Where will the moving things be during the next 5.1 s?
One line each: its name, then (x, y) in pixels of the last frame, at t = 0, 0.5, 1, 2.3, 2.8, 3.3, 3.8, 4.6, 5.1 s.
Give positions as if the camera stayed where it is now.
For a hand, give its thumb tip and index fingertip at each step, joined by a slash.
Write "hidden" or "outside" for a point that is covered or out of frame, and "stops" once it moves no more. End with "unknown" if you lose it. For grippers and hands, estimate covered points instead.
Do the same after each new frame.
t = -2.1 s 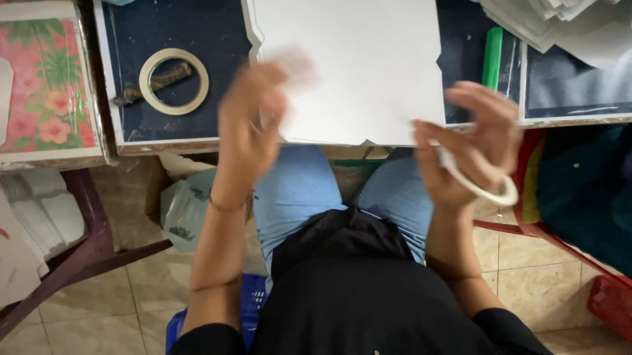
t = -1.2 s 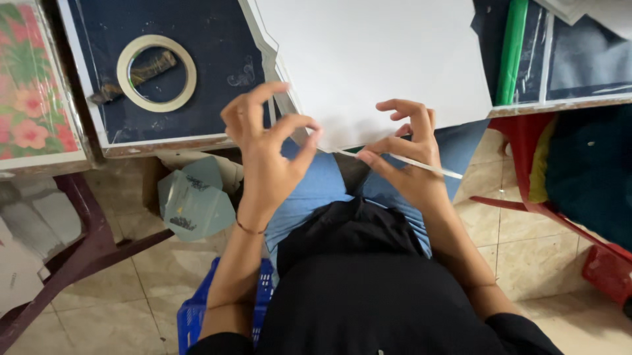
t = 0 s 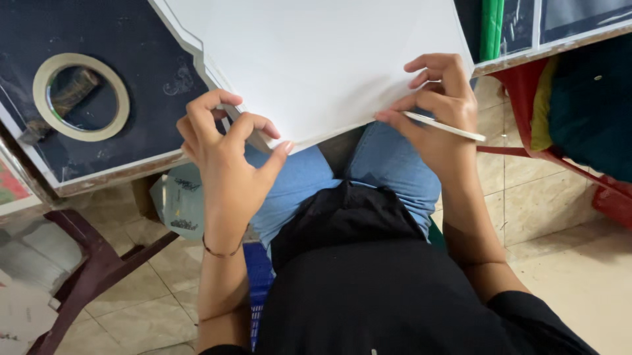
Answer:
thin white tape roll: (443, 126) (436, 128) (425, 109) (368, 165) (432, 128) (425, 114) (419, 148) (368, 164) (429, 134)
left hand: (289, 142)/(273, 143) (342, 120)/(336, 105) (326, 85)/(333, 51) (291, 147)/(272, 110) (309, 140)/(298, 105) (348, 98)/(353, 52) (355, 88)/(326, 49) (286, 146)/(269, 106) (335, 129)/(323, 84)
right hand: (374, 111)/(389, 110) (368, 109)/(389, 111) (366, 82)/(370, 82) (304, 146)/(305, 141) (371, 107)/(385, 109) (371, 87)/(371, 84) (371, 105)/(375, 107) (305, 141)/(319, 149) (374, 108)/(388, 114)

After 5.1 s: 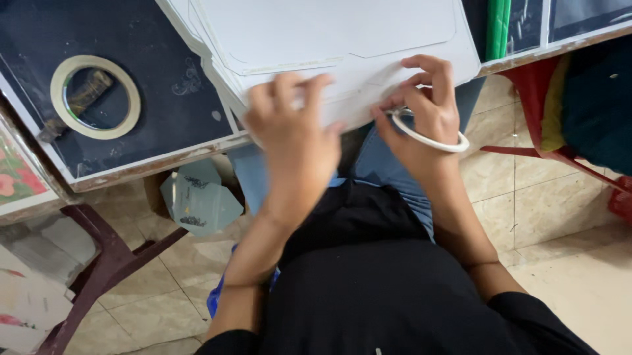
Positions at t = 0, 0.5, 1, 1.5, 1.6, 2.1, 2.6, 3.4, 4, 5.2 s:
thin white tape roll: (431, 130) (428, 114) (431, 153) (362, 155) (361, 157) (437, 124) (439, 121) (413, 144) (379, 157) (429, 115)
stack of white die-cut paper sheets: (331, 57) (328, 49) (329, 57) (328, 60) (329, 59) (329, 52) (326, 47) (331, 52) (328, 53) (324, 43)
left hand: (337, 126)/(325, 81) (339, 89)/(344, 45) (350, 96)/(339, 42) (283, 139)/(268, 93) (290, 136)/(271, 91) (294, 137)/(285, 98) (338, 74)/(365, 43) (320, 83)/(311, 30) (294, 136)/(274, 92) (350, 83)/(347, 25)
right hand: (376, 105)/(389, 110) (370, 84)/(372, 84) (381, 115)/(381, 111) (299, 137)/(301, 139) (301, 135)/(300, 138) (375, 101)/(392, 103) (377, 84)/(389, 80) (351, 124)/(354, 115) (321, 126)/(321, 110) (371, 79)/(376, 84)

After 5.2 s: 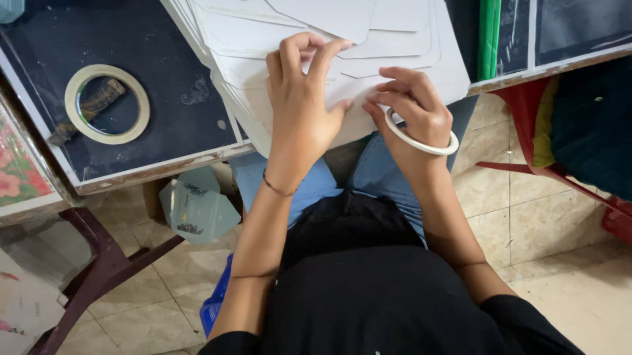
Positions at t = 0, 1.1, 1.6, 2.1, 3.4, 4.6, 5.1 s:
thin white tape roll: (422, 131) (399, 158) (430, 142) (424, 127) (421, 147) (419, 144) (369, 166)
left hand: (349, 99)/(347, 48) (293, 150)/(277, 105) (339, 122)/(364, 83) (340, 106)/(342, 54) (293, 152)/(279, 108) (356, 107)/(346, 54) (288, 145)/(279, 94)
right hand: (368, 96)/(373, 101) (342, 136)/(352, 132) (376, 113)/(388, 120) (371, 96)/(376, 89) (362, 127)/(377, 125) (372, 108)/(373, 110) (309, 152)/(312, 152)

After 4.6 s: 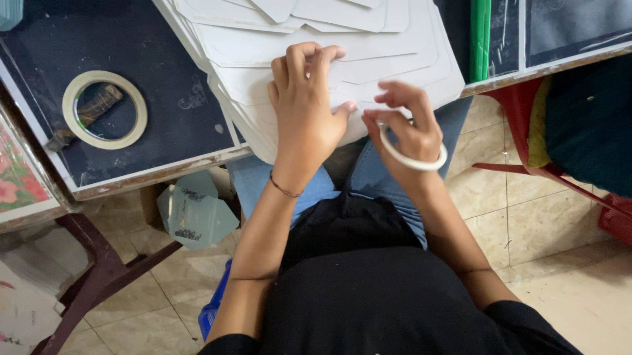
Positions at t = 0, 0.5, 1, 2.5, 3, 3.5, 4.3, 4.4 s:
thin white tape roll: (413, 145) (364, 167) (423, 145) (405, 162) (357, 171) (430, 140) (419, 136) (415, 142)
stack of white die-cut paper sheets: (321, 67) (324, 72) (320, 68) (318, 71) (332, 79) (324, 79) stops
left hand: (351, 109)/(340, 58) (284, 148)/(275, 97) (292, 153)/(278, 107) (333, 108)/(331, 63) (294, 152)/(277, 107) (313, 144)/(301, 97) (348, 104)/(337, 59) (350, 109)/(336, 57)
right hand: (367, 111)/(367, 112) (305, 154)/(308, 154) (365, 127)/(379, 124) (354, 136)/(357, 126) (305, 152)/(308, 150) (374, 120)/(387, 125) (369, 102)/(372, 105) (367, 107)/(369, 111)

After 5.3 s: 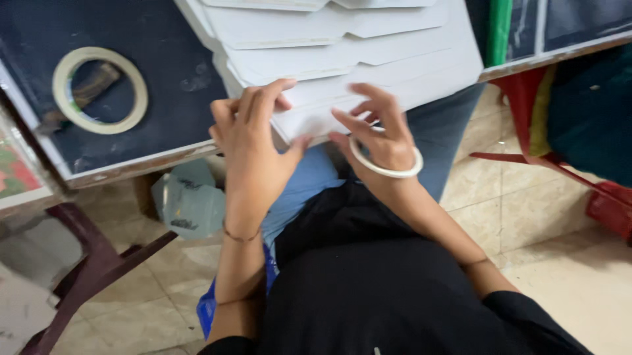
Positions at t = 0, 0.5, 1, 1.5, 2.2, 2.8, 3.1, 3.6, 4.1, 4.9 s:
thin white tape roll: (385, 154) (449, 127) (446, 102) (443, 148) (403, 146) (461, 133) (434, 109) (433, 151) (378, 157) (443, 125)
stack of white die-cut paper sheets: (341, 57) (335, 52) (337, 43) (336, 50) (339, 51) (341, 42) (336, 44) (334, 52) (341, 57) (341, 53)
left hand: (306, 135)/(293, 87) (365, 115)/(370, 70) (355, 85)/(365, 39) (368, 84)/(361, 29) (308, 137)/(291, 89) (384, 101)/(397, 75) (349, 87)/(357, 37) (362, 94)/(349, 41) (300, 143)/(290, 94) (367, 115)/(375, 71)
right hand: (332, 130)/(332, 113) (392, 103)/(407, 105) (399, 74)/(402, 76) (397, 111)/(399, 108) (345, 130)/(354, 117) (405, 98)/(416, 101) (383, 85)/(384, 73) (388, 112)/(390, 110) (317, 141)/(320, 142) (401, 100)/(408, 108)

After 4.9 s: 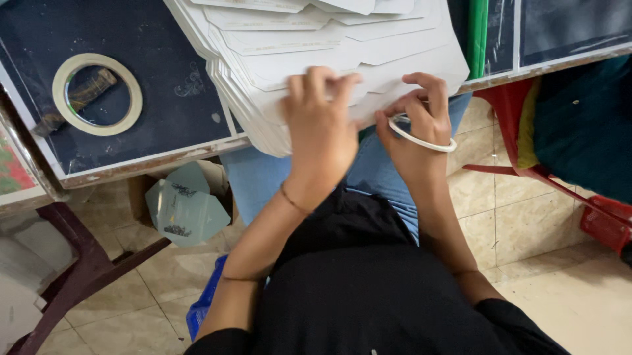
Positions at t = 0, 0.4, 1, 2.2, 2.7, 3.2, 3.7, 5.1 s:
thin white tape roll: (422, 132) (415, 114) (429, 153) (434, 126) (422, 107) (421, 156) (365, 163) (415, 127)
left hand: (351, 122)/(358, 80) (355, 103)/(347, 43) (349, 94)/(336, 41) (346, 128)/(343, 86) (359, 101)/(351, 43) (354, 93)/(339, 47) (302, 146)/(289, 98) (348, 95)/(339, 50)
right hand: (382, 108)/(389, 116) (371, 90)/(370, 93) (388, 112)/(392, 112) (381, 105)/(395, 110) (378, 83)/(381, 86) (378, 120)/(377, 118) (312, 143)/(315, 144) (367, 95)/(373, 99)

